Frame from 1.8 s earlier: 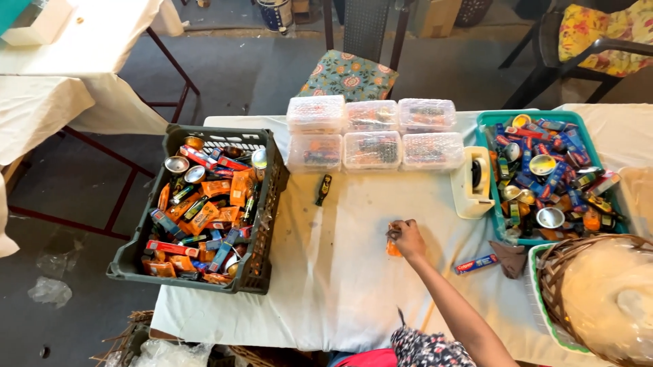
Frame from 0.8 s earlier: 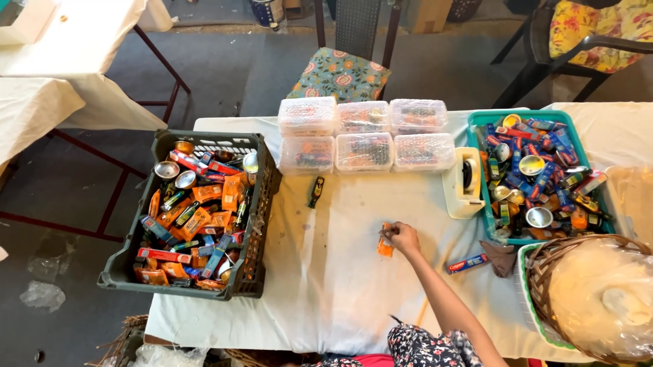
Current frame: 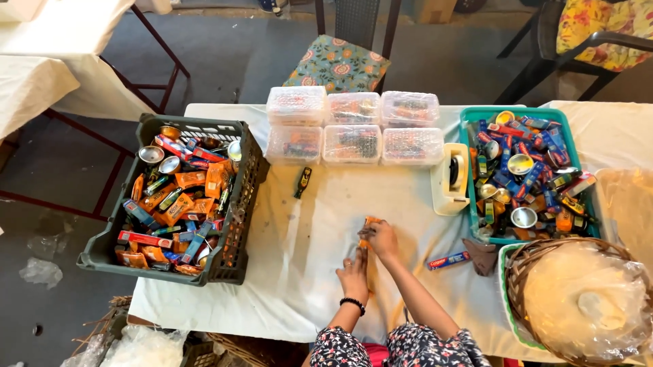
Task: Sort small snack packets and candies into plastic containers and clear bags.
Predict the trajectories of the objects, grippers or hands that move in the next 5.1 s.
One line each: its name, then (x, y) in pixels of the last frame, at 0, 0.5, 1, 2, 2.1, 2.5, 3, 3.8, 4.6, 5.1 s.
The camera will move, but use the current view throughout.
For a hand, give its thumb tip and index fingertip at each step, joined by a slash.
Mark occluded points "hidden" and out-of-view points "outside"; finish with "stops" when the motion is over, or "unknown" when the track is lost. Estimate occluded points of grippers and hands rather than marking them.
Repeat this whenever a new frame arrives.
left hand: (367, 292)/(363, 248) (355, 274)/(363, 248) (353, 275)/(363, 248) (365, 288)/(366, 250) (359, 273)/(365, 245) (369, 302)/(363, 252) stops
right hand: (363, 236)/(364, 230) (365, 227)/(371, 222) (373, 226)/(374, 220) (369, 227)/(371, 221) (367, 229)/(371, 224) (372, 233)/(373, 227) (363, 243)/(368, 239) (365, 223)/(374, 223) (366, 250)/(361, 244) (370, 241)/(364, 237)

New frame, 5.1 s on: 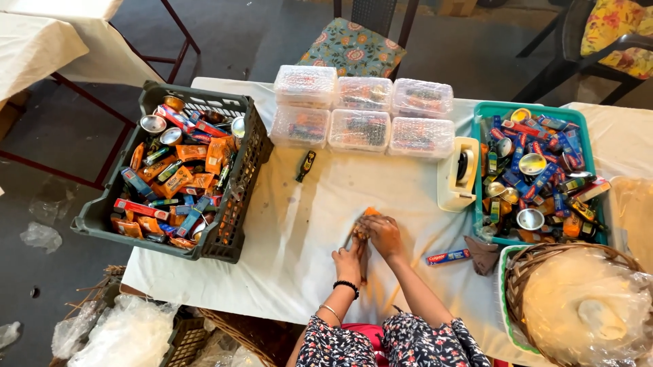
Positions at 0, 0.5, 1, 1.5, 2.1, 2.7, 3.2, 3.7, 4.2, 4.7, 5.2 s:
small orange packet: (365, 222) (363, 227) (367, 225) (366, 224) (372, 258) (427, 274) (417, 211) (409, 189) stops
blue and red toothpaste box: (448, 256) (448, 256) (448, 256) (448, 256) (448, 256) (448, 256) (423, 199) (413, 172) stops
small dark green bottle: (306, 165) (306, 165) (306, 165) (306, 165) (306, 165) (306, 165) (319, 173) (367, 223) (358, 236) (362, 232) (382, 251)
small brown wiping cloth: (361, 226) (363, 221) (374, 209) (363, 222) hidden hidden hidden hidden hidden hidden hidden
left hand: (363, 288)/(361, 238) (363, 287)/(361, 238) (365, 285)/(363, 235) (365, 286)/(363, 236) (325, 210)/(327, 202) (315, 188)/(308, 176) (315, 188)/(312, 181) (355, 240)/(360, 234) (353, 254)/(360, 247) (361, 243)/(359, 241) (373, 265)/(378, 265)
right hand: (367, 226)/(361, 221) (365, 222)/(362, 218) (373, 208)/(370, 207) (365, 227)/(359, 223) (378, 264)/(374, 248) (428, 283)/(430, 269) (425, 218)/(424, 199) (390, 208)/(394, 203) (365, 239)/(353, 231) (377, 224)/(376, 219) (395, 222)/(395, 226)

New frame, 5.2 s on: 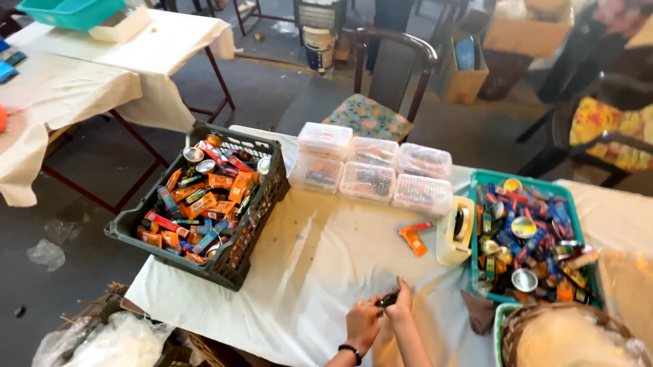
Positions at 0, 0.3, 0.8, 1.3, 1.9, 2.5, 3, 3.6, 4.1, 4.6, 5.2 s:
small dark green bottle: (387, 300) (360, 290) (381, 232) stops
small brown wiping cloth: hidden hidden (360, 280) (311, 241) stops
empty clear plastic container: hidden hidden hidden outside outside outside outside outside outside outside (273, 241)
left hand: (378, 310)/(382, 311) (348, 298)/(354, 292) (263, 314)/(264, 309) outside outside outside outside outside outside outside (294, 253)/(284, 235)
right hand: (401, 274)/(400, 278) (371, 279)/(372, 294) (363, 268)/(340, 265) (307, 243)/(288, 239) (210, 277)/(203, 289) (206, 351)/(205, 351) outside outside outside outside (350, 322)/(345, 316)

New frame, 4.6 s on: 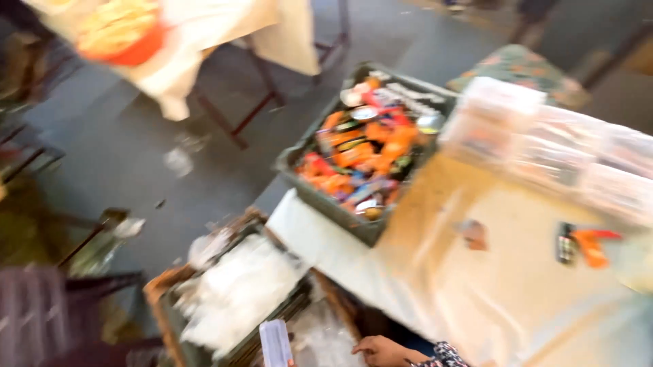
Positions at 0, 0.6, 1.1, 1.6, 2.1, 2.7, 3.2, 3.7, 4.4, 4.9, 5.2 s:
small dark green bottle: (564, 243) (564, 243) (564, 243) (564, 243) (564, 243) (564, 243) (564, 253) (524, 266) (482, 250) (491, 245) (488, 250)
small brown wiping cloth: (474, 234) (474, 234) (474, 234) (474, 234) (474, 234) (477, 225) hidden hidden (495, 281) (501, 273) (495, 272)
empty clear plastic container: (276, 344) (470, 229) (412, 238) hidden hidden hidden hidden hidden hidden hidden hidden
small orange packet: (445, 142) (445, 142) (445, 142) (445, 142) (445, 142) (428, 126) (432, 133) (426, 143) stops
left hand: (300, 341)/(276, 334) (508, 256)/(510, 235) (437, 252)/(415, 235) (320, 299)/(301, 297) (427, 140)/(421, 129) (431, 135)/(416, 125) (435, 138)/(427, 129) (474, 165)/(475, 155) (501, 222)/(516, 225) (504, 219)/(519, 225) (494, 228)/(506, 237)
right hand: (366, 359)/(357, 354) (518, 341)/(509, 330) (569, 336)/(555, 320) (553, 330)/(541, 317) (547, 332)/(537, 321) (486, 236)/(485, 218) (576, 267)/(594, 249) (542, 277)/(557, 261) (519, 260)/(518, 250) (511, 254)/(512, 245) (509, 253)/(511, 249)

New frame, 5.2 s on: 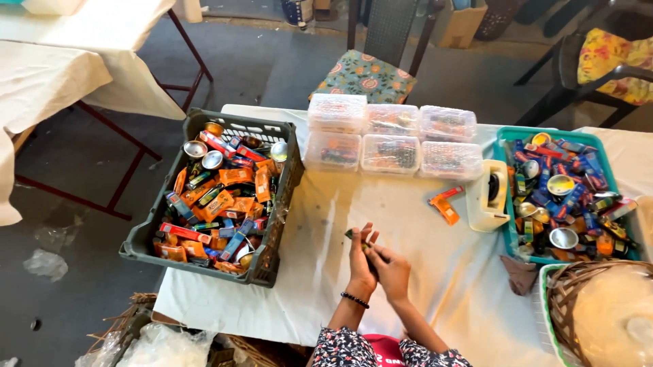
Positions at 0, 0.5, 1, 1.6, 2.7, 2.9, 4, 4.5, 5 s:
small dark green bottle: (364, 247) (364, 251) (352, 252) (346, 279) (393, 179) stops
small clear plastic bag: hidden hidden hidden hidden outside outside outside (566, 258) (523, 264)
left hand: (353, 232)/(366, 233) (348, 238)/(358, 227) (343, 245)/(357, 234) (333, 269)/(347, 260) outside outside (632, 257)/(632, 263) (548, 249)/(539, 247) (517, 252)/(505, 235)
right hand: (370, 250)/(372, 244) (372, 258)/(372, 248) (360, 265)/(351, 247) (367, 285)/(362, 284) outside outside outside (597, 264)/(585, 253) (536, 264)/(527, 254)

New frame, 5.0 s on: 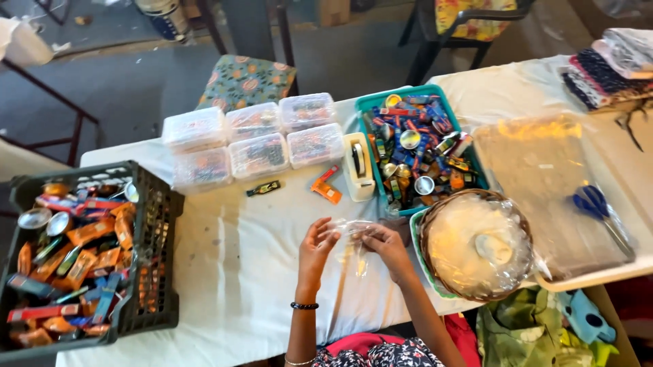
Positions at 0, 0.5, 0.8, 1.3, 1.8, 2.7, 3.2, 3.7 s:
small clear plastic bag: (353, 241) (335, 239) (335, 244) (332, 240) (318, 236) stops
left hand: (339, 233)/(333, 219) (317, 226)/(318, 227) (311, 225)/(311, 224) (305, 225)/(305, 229) (290, 226)/(291, 227) (290, 227)/(289, 227) (293, 228)/(294, 230) (290, 229)/(295, 229)
right hand: (366, 236)/(360, 228) (357, 227)/(354, 227) (358, 232)/(355, 225) (359, 224)/(357, 226) (350, 232)/(348, 225) (346, 228)/(346, 218) (353, 221)/(351, 220) (349, 221)/(345, 219)

